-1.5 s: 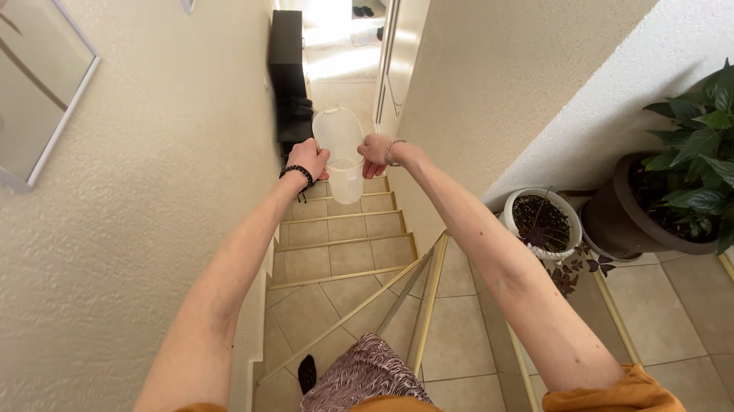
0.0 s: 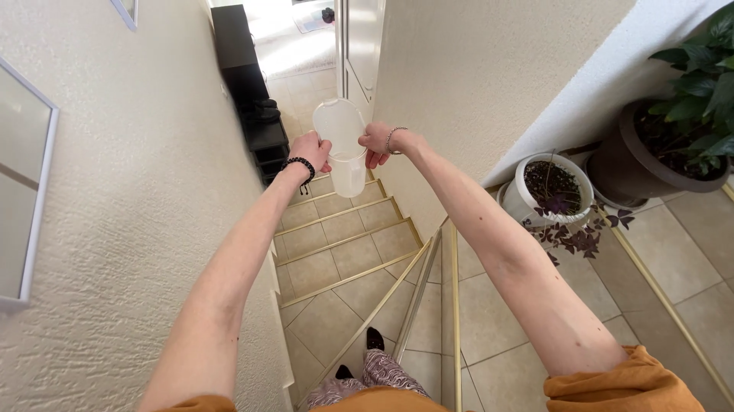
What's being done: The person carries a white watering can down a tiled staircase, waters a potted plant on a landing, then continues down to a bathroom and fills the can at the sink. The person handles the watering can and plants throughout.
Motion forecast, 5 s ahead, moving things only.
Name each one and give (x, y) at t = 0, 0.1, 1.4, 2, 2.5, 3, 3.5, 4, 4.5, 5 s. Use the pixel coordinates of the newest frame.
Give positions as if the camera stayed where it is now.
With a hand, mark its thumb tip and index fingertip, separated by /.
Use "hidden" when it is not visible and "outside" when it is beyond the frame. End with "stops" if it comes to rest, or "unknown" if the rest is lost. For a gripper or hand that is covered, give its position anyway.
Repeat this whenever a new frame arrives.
translucent white plastic watering can: (344, 149) (345, 145) (355, 123) (343, 118) (340, 114) (355, 109) (362, 110) (364, 104) (350, 98) (348, 93)
left hand: (329, 146)/(326, 157) (331, 143)/(327, 154) (345, 117)/(342, 125) (334, 114)/(329, 122) (330, 110)/(326, 117) (344, 103)/(342, 111) (353, 104)/(350, 112) (357, 98)/(353, 107) (342, 92)/(339, 101) (340, 86)/(337, 95)
right hand: (363, 143)/(364, 154) (364, 140)/(366, 151) (371, 121)/(370, 131) (357, 117)/(359, 127) (355, 113)/(357, 122) (368, 105)/(370, 114) (374, 107)/(375, 114) (376, 103)/(376, 111) (362, 99)/(362, 107) (360, 92)/(360, 102)

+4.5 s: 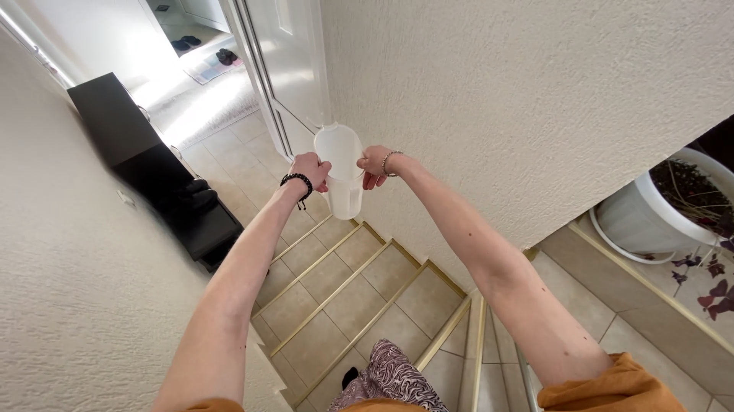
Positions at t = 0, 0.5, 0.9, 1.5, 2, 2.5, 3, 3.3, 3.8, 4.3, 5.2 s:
translucent white plastic watering can: (341, 172) (334, 164) (332, 155) (339, 148) (341, 147) (333, 142) (314, 129) (308, 128) (297, 120) (302, 109) (302, 111)
left hand: (329, 169)/(326, 183) (319, 159)/(318, 173) (317, 151)/(316, 165) (324, 144)/(321, 156) (328, 143)/(325, 155) (320, 140)/(318, 150) (302, 126)/(300, 137) (296, 125)/(294, 135) (286, 118)/(285, 128) (291, 105)/(291, 114) (293, 110)/(293, 119)
right hand: (360, 166)/(360, 176) (352, 156)/(354, 170) (348, 147)/(351, 157) (351, 138)/(355, 149) (353, 136)/(357, 146) (345, 131)/(349, 141) (326, 120)/(330, 128) (320, 119)/(325, 128) (310, 111)/(315, 119) (314, 100)/(318, 105) (311, 101)/(316, 109)

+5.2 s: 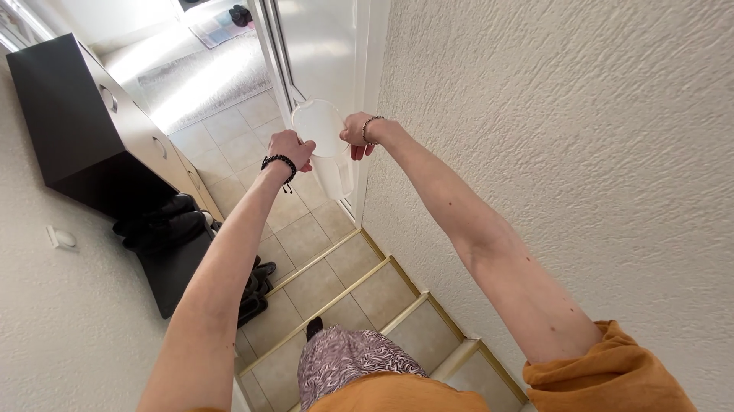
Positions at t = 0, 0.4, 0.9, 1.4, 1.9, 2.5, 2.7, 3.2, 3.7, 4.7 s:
translucent white plastic watering can: (326, 150) (320, 145) (305, 129) (299, 125) (294, 121) (300, 101) (302, 103) (298, 102) (282, 93) (267, 87)
left hand: (310, 148)/(309, 163) (306, 141)/(305, 155) (293, 124)/(290, 137) (285, 119)/(282, 132) (283, 116)/(280, 130) (287, 98)/(286, 111) (290, 100)/(289, 113) (286, 102)/(285, 114) (272, 93)/(270, 104) (258, 85)/(256, 94)
right hand: (342, 136)/(348, 147) (338, 133)/(343, 143) (324, 117)/(328, 126) (316, 113)/(320, 124) (311, 110)/(316, 122) (315, 88)/(319, 104) (317, 90)/(321, 105) (312, 91)/(316, 103) (295, 82)/(301, 90) (279, 74)/(286, 84)

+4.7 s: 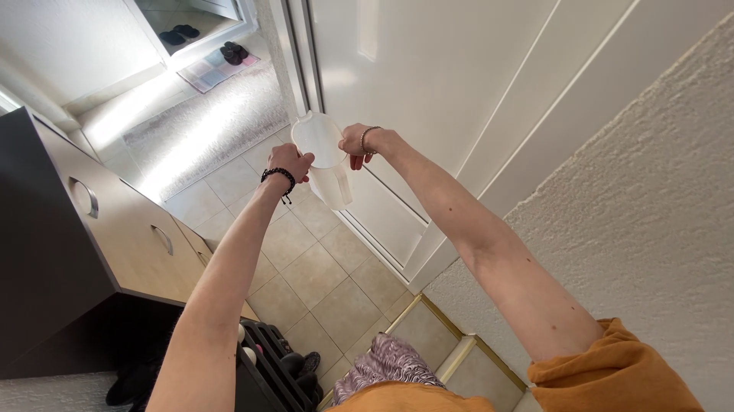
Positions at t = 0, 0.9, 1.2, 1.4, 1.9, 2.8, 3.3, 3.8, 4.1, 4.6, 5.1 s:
translucent white plastic watering can: (323, 161) (318, 151) (311, 150) (303, 148) (273, 130) (230, 81) (205, 60) (178, 30) (172, 21) outside outside
left hand: (309, 161)/(306, 174) (305, 151)/(305, 165) (296, 149)/(297, 162) (289, 146)/(289, 158) (261, 125)/(260, 137) (217, 75)/(219, 81) (192, 56)/(196, 62) (167, 24)/(166, 31) (163, 18)/(163, 26) outside outside
right hand: (342, 144)/(348, 154) (332, 132)/(335, 132) (323, 132)/(326, 132) (315, 131)/(318, 131) (284, 115)/(292, 125) (240, 67)/(249, 75) (213, 49)/(223, 54) (185, 18)/(193, 22) (178, 8)/(185, 13) outside outside

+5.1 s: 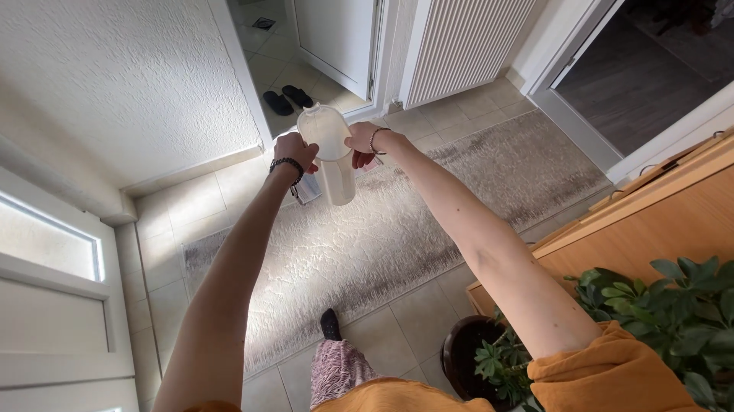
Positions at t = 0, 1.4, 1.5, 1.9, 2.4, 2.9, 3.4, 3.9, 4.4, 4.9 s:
translucent white plastic watering can: (330, 154) outside outside outside outside outside outside outside outside outside
left hand: (315, 151)/(311, 159) outside outside outside outside outside outside outside outside outside
right hand: (348, 141)/(351, 143) outside outside outside outside outside outside outside outside outside

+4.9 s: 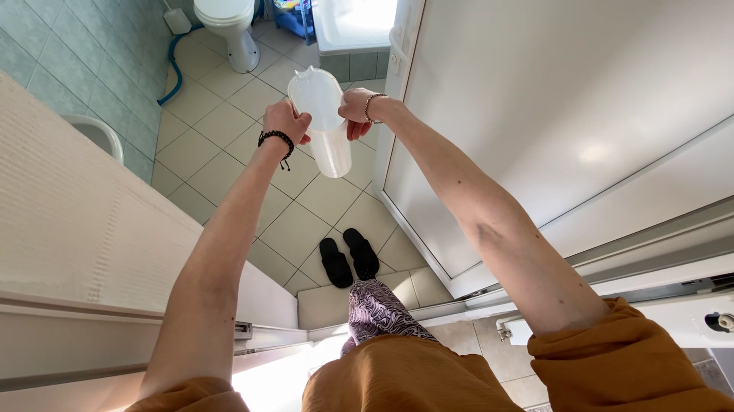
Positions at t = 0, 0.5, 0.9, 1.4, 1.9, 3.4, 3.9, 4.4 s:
translucent white plastic watering can: (322, 124) (315, 117) (305, 124) (313, 129) (315, 128) (267, 84) (227, 63) (210, 75)
left hand: (303, 118)/(303, 124) (293, 110)/(293, 118) (284, 119)/(284, 126) (292, 124)/(292, 131) (294, 122)/(295, 129) (250, 81)/(250, 88) (212, 59)/(214, 68) (193, 74)/(197, 82)
right hand: (343, 113)/(343, 113) (336, 103)/(335, 105) (327, 112)/(325, 116) (334, 117)/(332, 125) (336, 118)/(336, 123) (283, 71)/(281, 74) (242, 53)/(240, 57) (223, 60)/(220, 65)

